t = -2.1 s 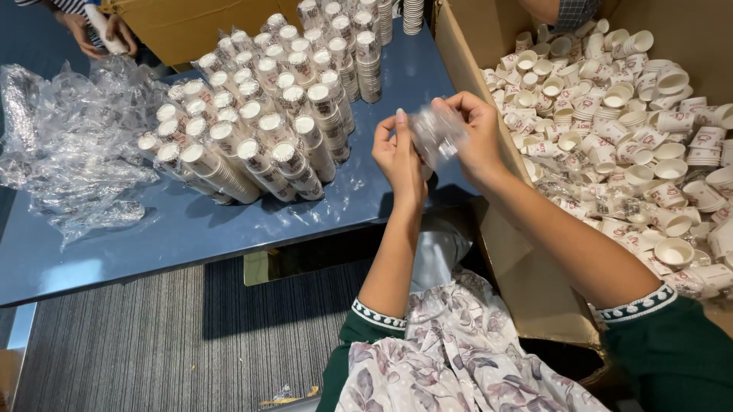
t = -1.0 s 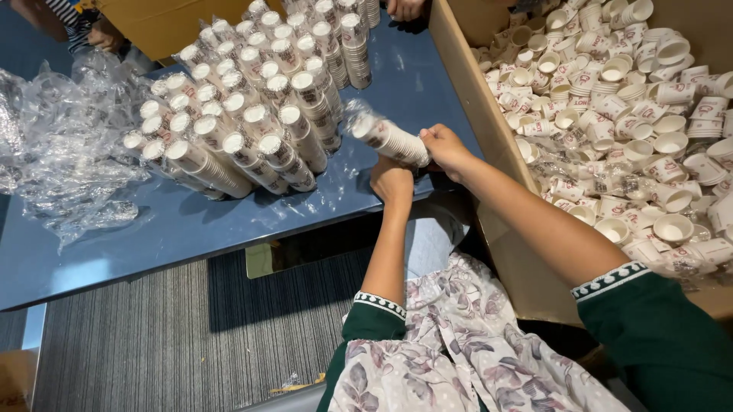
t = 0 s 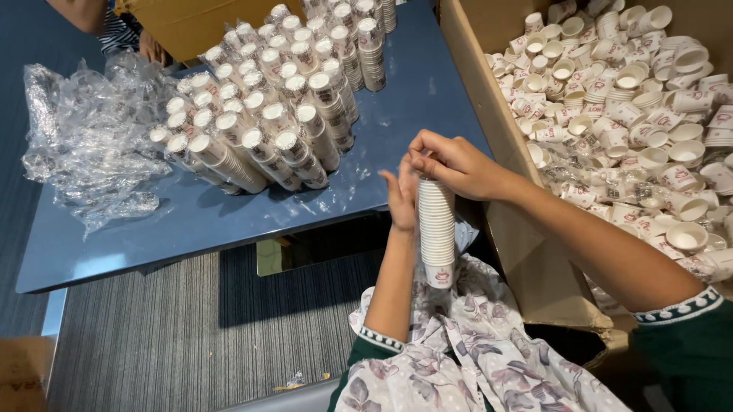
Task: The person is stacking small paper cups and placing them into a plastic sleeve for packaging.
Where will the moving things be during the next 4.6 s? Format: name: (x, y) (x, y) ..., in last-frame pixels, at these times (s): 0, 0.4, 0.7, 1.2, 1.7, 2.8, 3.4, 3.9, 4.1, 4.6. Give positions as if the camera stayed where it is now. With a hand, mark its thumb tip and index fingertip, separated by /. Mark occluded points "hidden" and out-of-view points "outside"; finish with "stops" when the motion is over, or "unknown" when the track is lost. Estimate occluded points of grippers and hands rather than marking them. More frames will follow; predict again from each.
stack of paper cups in a plastic sleeve: (436, 229) (441, 216) (459, 233) (479, 264) (475, 266) (283, 204) (277, 152) (287, 153) stops
left hand: (381, 159)/(419, 145) (424, 200)/(422, 167) (443, 209)/(437, 183) (444, 199)/(449, 209) (448, 197)/(445, 201) (314, 199)/(280, 214) (301, 162)/(264, 164) (433, 178)/(405, 162) (589, 236)/(591, 221) (590, 301)/(593, 300)
right hand: (415, 162)/(419, 161) (465, 195)/(462, 174) (462, 208)/(469, 202) (460, 206)/(461, 209) (459, 205)/(461, 205) (461, 193)/(455, 193) (454, 200)/(451, 190) (521, 121)/(521, 111) (562, 121)/(560, 115) (526, 215)/(516, 208)

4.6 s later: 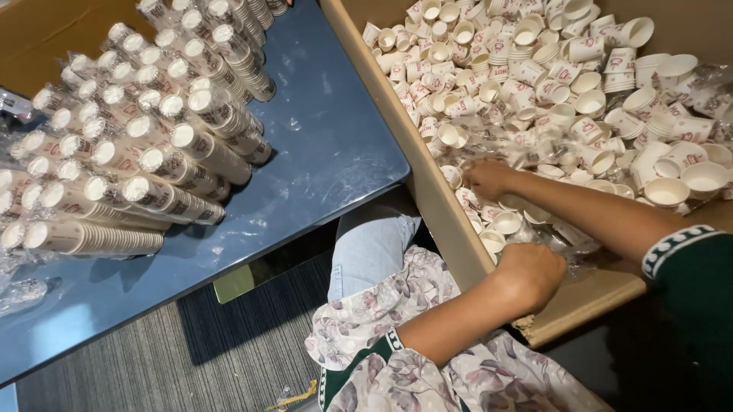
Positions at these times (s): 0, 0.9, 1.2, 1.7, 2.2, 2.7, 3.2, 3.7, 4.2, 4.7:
unwrapped stack of paper cups: hidden (506, 146) (479, 175) (500, 174) (497, 178) (500, 183) (490, 187) (498, 181) (502, 184) (506, 185)
empty clear plastic sleeve: hidden hidden hidden hidden (503, 127) (504, 109) (510, 119) (528, 115) (594, 48) (572, 63)
small white paper cup: hidden hidden hidden hidden hidden (522, 127) (496, 156) hidden hidden hidden
left hand: (539, 281)/(542, 278) (513, 183)/(485, 156) (445, 176)/(473, 157) (493, 175)/(485, 159) (491, 176)/(484, 166) (498, 179)/(483, 177) (484, 179)/(476, 173) (490, 177)/(476, 169) (496, 179)/(491, 166) (498, 182)/(494, 170)
right hand: (472, 195)/(462, 188) (511, 164)/(483, 131) (490, 197)/(461, 167) (509, 205)/(470, 177) (526, 169)/(516, 139) (520, 127)/(526, 102) (514, 166)/(517, 155) (536, 163)/(523, 156) (570, 114)/(569, 94) (537, 138)/(538, 98)

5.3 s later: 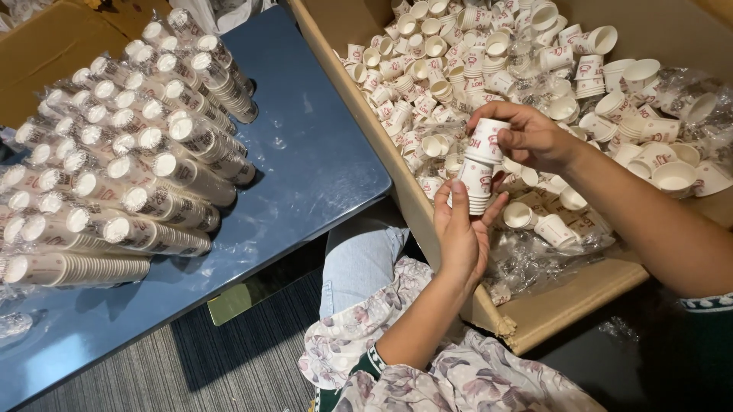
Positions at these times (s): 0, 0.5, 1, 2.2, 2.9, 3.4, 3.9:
unwrapped stack of paper cups: (473, 187) (483, 187) (489, 188) (507, 201) (489, 196) (491, 196) (481, 190)
small white paper cup: hidden hidden (522, 118) (506, 175) hidden hidden hidden
small white paper cup: hidden hidden hidden hidden (493, 135) (484, 148) hidden
left hand: (454, 185)/(461, 177) (475, 184)/(484, 167) (484, 188)/(487, 173) (503, 187)/(519, 185) (470, 181)/(496, 179) (473, 180)/(496, 181) (467, 179)/(484, 171)
right hand: (504, 135)/(472, 126) (501, 138)/(499, 121) (520, 122)/(523, 115) (533, 181)/(529, 179) (494, 142)/(497, 135) (507, 151)/(511, 150) (487, 181)/(483, 167)

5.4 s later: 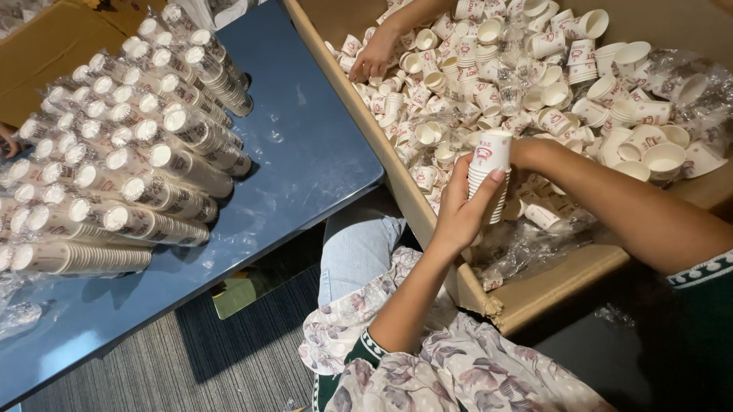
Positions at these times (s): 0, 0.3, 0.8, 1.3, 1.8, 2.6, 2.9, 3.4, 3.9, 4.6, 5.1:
unwrapped stack of paper cups: (488, 175) (485, 175) (490, 177) (490, 182) (483, 175) (499, 182) (492, 187) (501, 183) (506, 190) (499, 188) (492, 183)
small white paper cup: hidden hidden hidden (502, 106) (482, 142) hidden hidden hidden hidden hidden hidden
small white paper cup: hidden hidden hidden hidden hidden (490, 107) (491, 130) hidden hidden hidden hidden
short stack of paper cups: hidden hidden hidden hidden hidden hidden hidden hidden hidden (501, 107) (493, 146)
left hand: (497, 173)/(490, 158) (494, 172)/(488, 160) (498, 174)/(491, 161) (495, 173)/(490, 165) (480, 164)/(483, 151) (497, 168)/(505, 162) (485, 167)/(492, 159) (501, 179)/(494, 156) (508, 185)/(501, 163) (501, 182)/(493, 162) (489, 176)/(475, 146)
right hand: (491, 186)/(489, 181) (485, 167)/(489, 157) (500, 182)/(495, 169) (526, 121)/(530, 109) (513, 123)/(500, 117) (504, 106)/(513, 99) (523, 126)/(525, 120) (517, 163)/(522, 162) (515, 162)/(498, 156) (507, 85)/(481, 91) (512, 153)/(468, 125)

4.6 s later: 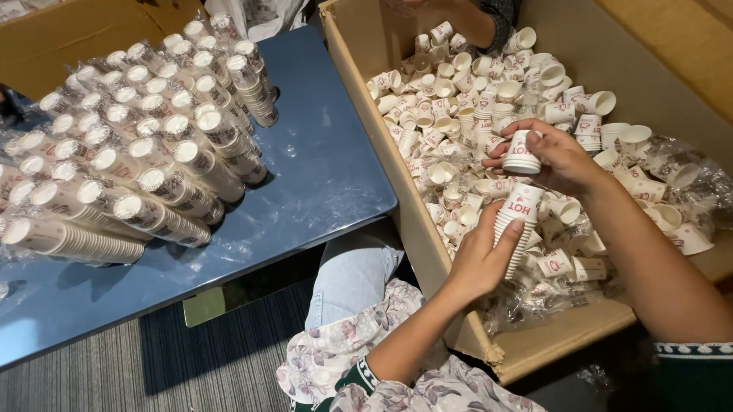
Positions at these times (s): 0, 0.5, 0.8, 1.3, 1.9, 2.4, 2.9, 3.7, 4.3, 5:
unwrapped stack of paper cups: (514, 229) (508, 223) (506, 205) (508, 206) (509, 210) (499, 200) (504, 197) (506, 204) (515, 199) (551, 218)
short stack of paper cups: (523, 152) (514, 188) hidden hidden hidden hidden hidden hidden hidden hidden
small white paper cup: hidden hidden hidden hidden (538, 120) (506, 157) hidden hidden hidden hidden
small white paper cup: hidden hidden hidden hidden hidden hidden hidden (532, 147) (584, 157) hidden
left hand: (519, 223)/(510, 203) (509, 215)/(496, 185) (503, 202)/(491, 172) (505, 202)/(494, 173) (506, 207)/(495, 177) (503, 199)/(480, 164) (505, 202)/(489, 167) (506, 208)/(492, 173) (515, 213)/(500, 175) (530, 241)/(530, 202)
right hand: (534, 133)/(505, 134) (531, 197)/(490, 164) (518, 176)/(486, 148) (490, 189)/(477, 172) (548, 133)/(519, 120) (525, 184)/(476, 161) (502, 212)/(496, 196) (530, 155)/(529, 143) (583, 136)/(562, 143) (547, 127)/(546, 125)

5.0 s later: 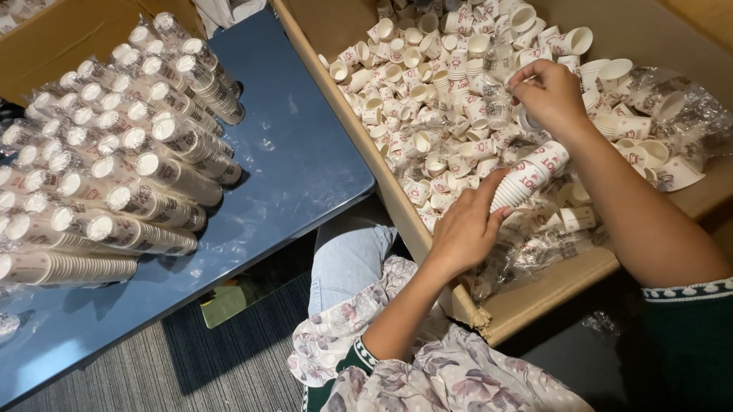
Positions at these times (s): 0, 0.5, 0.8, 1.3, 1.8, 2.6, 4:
unwrapped stack of paper cups: (525, 181) (501, 171) (508, 177) (486, 175) (490, 178) (478, 171) (478, 173)
small white paper cup: (529, 119) (576, 102) (531, 147) hidden hidden hidden hidden
left hand: (506, 207)/(502, 167) (496, 194)/(484, 151) (501, 197)/(489, 154) (489, 192)/(468, 146) (492, 188)/(469, 143) (480, 182)/(461, 150) (484, 183)/(466, 149)
right hand: (516, 86)/(515, 83) (557, 65)/(517, 63) (487, 126)/(456, 123) (511, 119)/(498, 109) (494, 116)/(509, 114) (539, 104)/(523, 112) (544, 105)/(525, 101)

